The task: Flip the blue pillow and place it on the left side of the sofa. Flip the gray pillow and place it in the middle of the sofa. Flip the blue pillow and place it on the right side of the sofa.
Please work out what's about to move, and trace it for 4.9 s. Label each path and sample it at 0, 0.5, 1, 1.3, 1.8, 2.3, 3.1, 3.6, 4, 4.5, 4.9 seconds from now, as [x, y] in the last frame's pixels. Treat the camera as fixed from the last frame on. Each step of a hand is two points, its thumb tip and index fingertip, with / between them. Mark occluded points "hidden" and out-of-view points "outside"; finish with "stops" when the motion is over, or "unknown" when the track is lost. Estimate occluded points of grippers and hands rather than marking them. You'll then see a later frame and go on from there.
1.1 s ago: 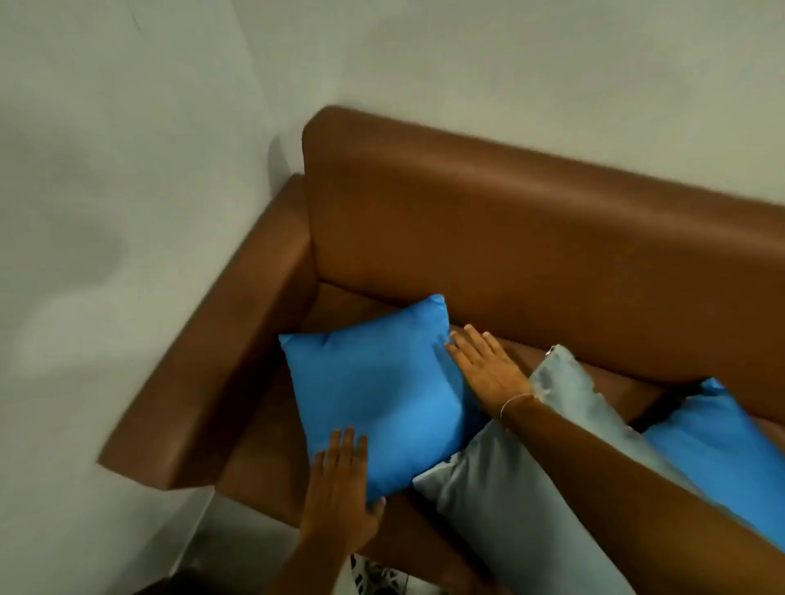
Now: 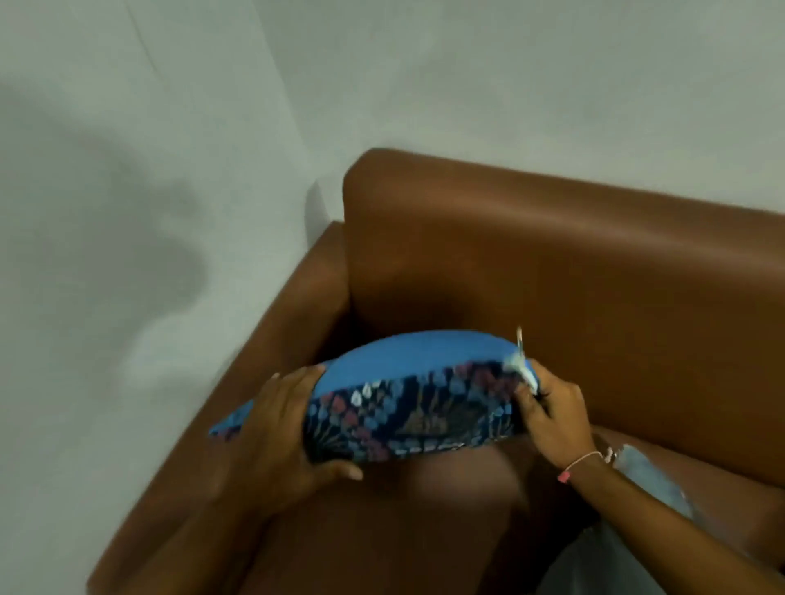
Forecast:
blue pillow with fan-patterned side: [395, 399] [419, 325] [412, 321] stops
gray pillow with cream floral side: [616, 546] [616, 546] [616, 546] [616, 546] outside outside outside outside stops
left hand: [361, 466]/[321, 376] [380, 328]/[363, 253] [429, 471]/[408, 393] outside outside [690, 458]/[666, 440] [721, 419]/[711, 374] outside outside outside outside
right hand: [513, 372]/[502, 372] [474, 285]/[495, 290] [637, 409]/[644, 379] outside outside outside outside outside outside outside outside

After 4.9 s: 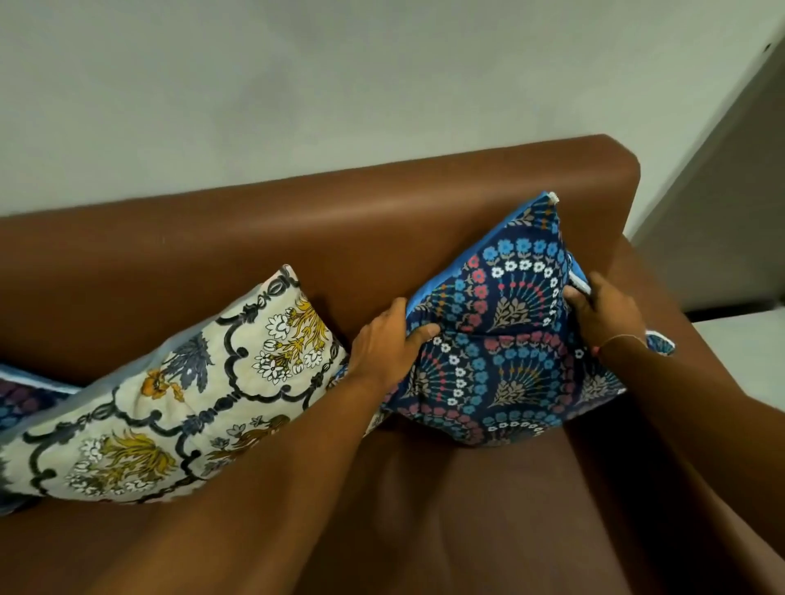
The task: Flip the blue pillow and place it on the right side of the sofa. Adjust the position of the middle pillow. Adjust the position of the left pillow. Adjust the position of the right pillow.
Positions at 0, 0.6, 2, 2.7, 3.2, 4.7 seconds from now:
blue pillow with fan-patterned side: [24, 402] [24, 402] outside outside outside hidden
gray pillow with cream floral side: [215, 402] [210, 407] [166, 380] [166, 380] [150, 400] [183, 387]
left hand: [438, 322]/[409, 308] [206, 424]/[142, 321] outside outside [39, 450]/[6, 362] [444, 387]/[392, 314]
right hand: [565, 288]/[580, 290] [274, 416]/[300, 326] outside outside [131, 307]/[207, 234] [580, 351]/[602, 294]

